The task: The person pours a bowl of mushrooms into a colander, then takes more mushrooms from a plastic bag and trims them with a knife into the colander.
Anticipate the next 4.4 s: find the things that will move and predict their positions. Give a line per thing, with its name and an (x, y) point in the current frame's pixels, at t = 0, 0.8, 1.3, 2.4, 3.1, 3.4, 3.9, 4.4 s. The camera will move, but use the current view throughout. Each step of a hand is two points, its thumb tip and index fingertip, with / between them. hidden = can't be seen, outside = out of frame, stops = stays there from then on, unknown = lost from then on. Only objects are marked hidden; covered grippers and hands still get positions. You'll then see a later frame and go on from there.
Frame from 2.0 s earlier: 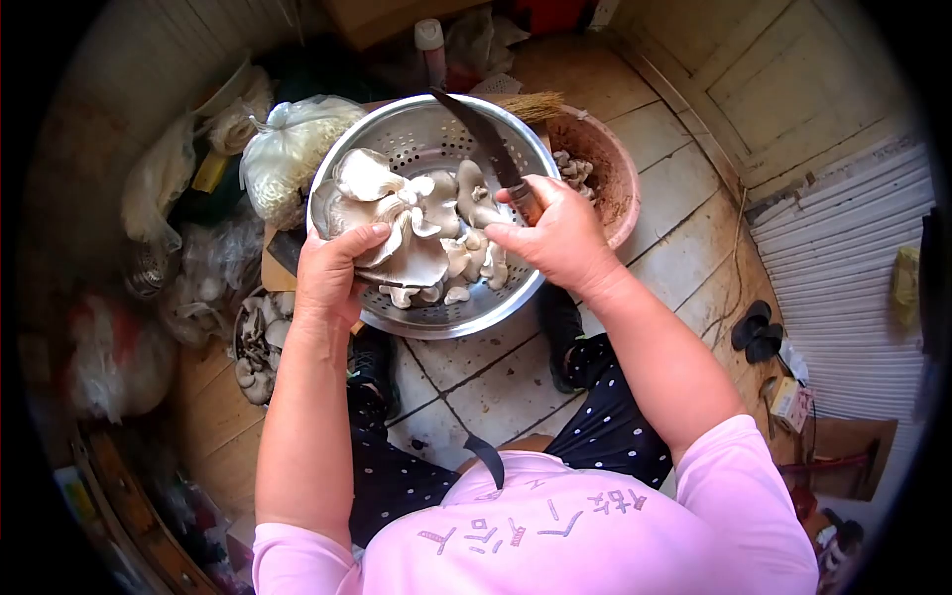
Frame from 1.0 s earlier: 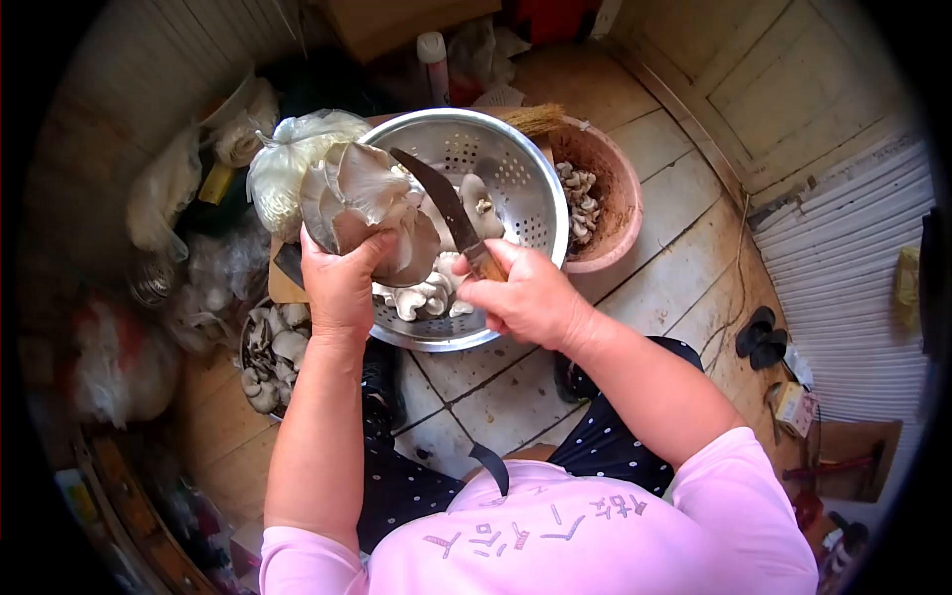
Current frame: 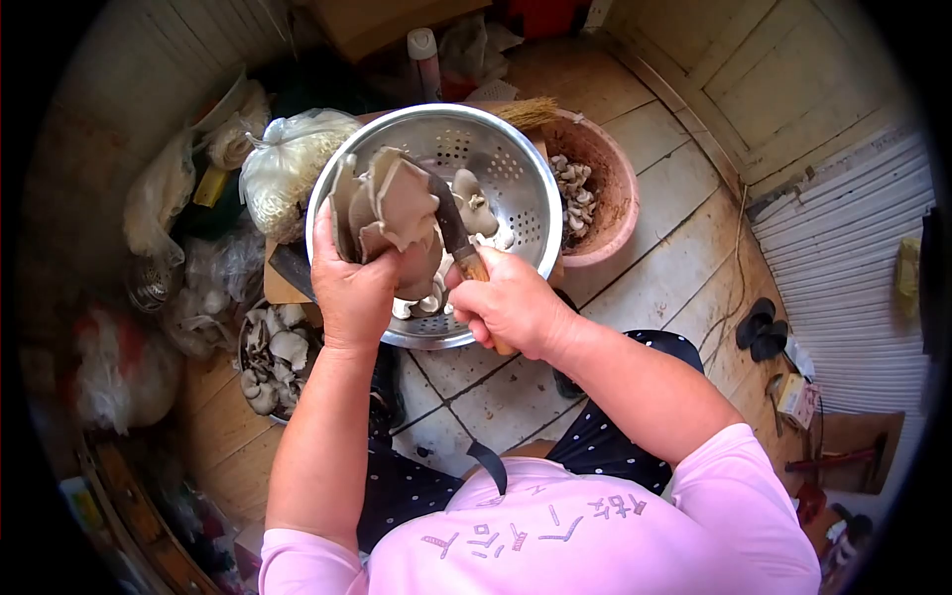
curved knife with wooden handle: (454, 232) (449, 246) (473, 194) (437, 242) (450, 251) (451, 249) (456, 252) (499, 194)
large oyster mushroom cluster: (387, 216) (372, 210) (406, 215) (365, 210) (395, 214) (401, 215) (365, 212) (395, 249)
left hand: (402, 246)/(349, 188) (390, 234)/(333, 187) (419, 247)/(372, 188) (384, 238)/(335, 187) (408, 242)/(370, 187) (412, 241)/(378, 190) (386, 234)/(339, 188) (407, 266)/(382, 200)
right hand: (456, 295)/(454, 286) (452, 309)/(450, 297) (444, 265)/(458, 236) (429, 302)/(432, 289) (439, 303)/(439, 294) (441, 301)/(441, 292) (440, 307)/(439, 296) (469, 254)/(476, 234)

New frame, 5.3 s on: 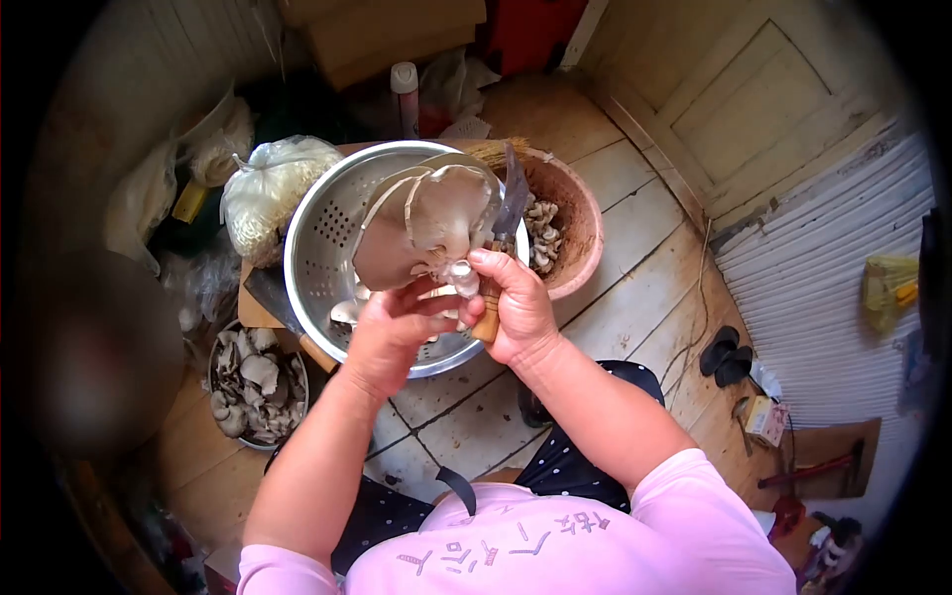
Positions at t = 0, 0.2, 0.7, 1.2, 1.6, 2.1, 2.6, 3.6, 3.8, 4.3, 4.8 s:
curved knife with wooden handle: (504, 226) (503, 229) (480, 243) (417, 287) (411, 284) (406, 290) (407, 308) (477, 226) (480, 223) (476, 217) (408, 269)
large oyster mushroom cluster: (427, 231) (416, 239) (367, 237) (373, 238) (379, 243) (373, 242) (333, 235) (392, 249) (391, 250) (391, 248) (338, 229)
left hand: (431, 311)/(438, 264) (439, 287)/(450, 274) (358, 274)/(372, 273) (356, 272)/(364, 269) (366, 275)/(370, 275) (346, 267)/(360, 272) (296, 257)/(309, 260) (378, 283)/(374, 272) (375, 281)/(373, 270) (377, 284)/(365, 271) (330, 263)/(338, 259)
right hand: (477, 253)/(468, 255) (467, 262)/(462, 262) (455, 300)/(458, 282) (444, 333)/(448, 311) (442, 330)/(446, 306) (444, 335)/(447, 311) (443, 348)/(445, 322) (450, 280)/(456, 268) (452, 282)/(456, 268) (453, 273)/(459, 248) (435, 322)/(436, 299)

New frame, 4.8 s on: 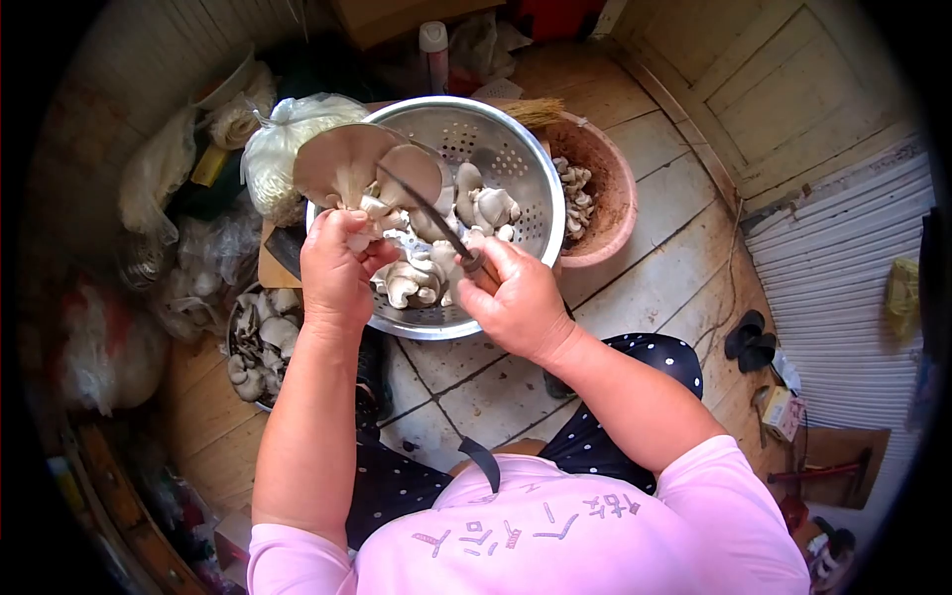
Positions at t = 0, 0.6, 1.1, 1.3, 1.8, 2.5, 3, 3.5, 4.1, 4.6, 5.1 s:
curved knife with wooden handle: (439, 222) (431, 242) (437, 239) (438, 232) (431, 239) (437, 240) (436, 250) (435, 251) (448, 246) (438, 243) (439, 246)
large oyster mushroom cluster: (364, 178) (353, 178) (350, 176) (341, 173) (380, 185) (442, 222) (386, 190) (391, 196) (387, 196) (376, 200) (388, 204)
left hand: (355, 215)/(363, 211) (338, 214)/(354, 208) (336, 214)/(356, 206) (339, 212)/(349, 203) (359, 216)/(358, 214) (425, 253)/(416, 243) (349, 221)/(353, 223) (352, 225)/(355, 224) (366, 229)/(359, 226) (342, 228)/(346, 215) (344, 239)/(359, 207)
right hand: (466, 279)/(468, 254) (479, 289)/(481, 262) (479, 287)/(478, 261) (480, 284)/(479, 260) (477, 290)/(475, 266) (481, 290)/(483, 269) (485, 298)/(487, 277) (485, 297)/(488, 280) (487, 294)/(493, 276) (478, 295)/(483, 277) (479, 297)/(484, 280)

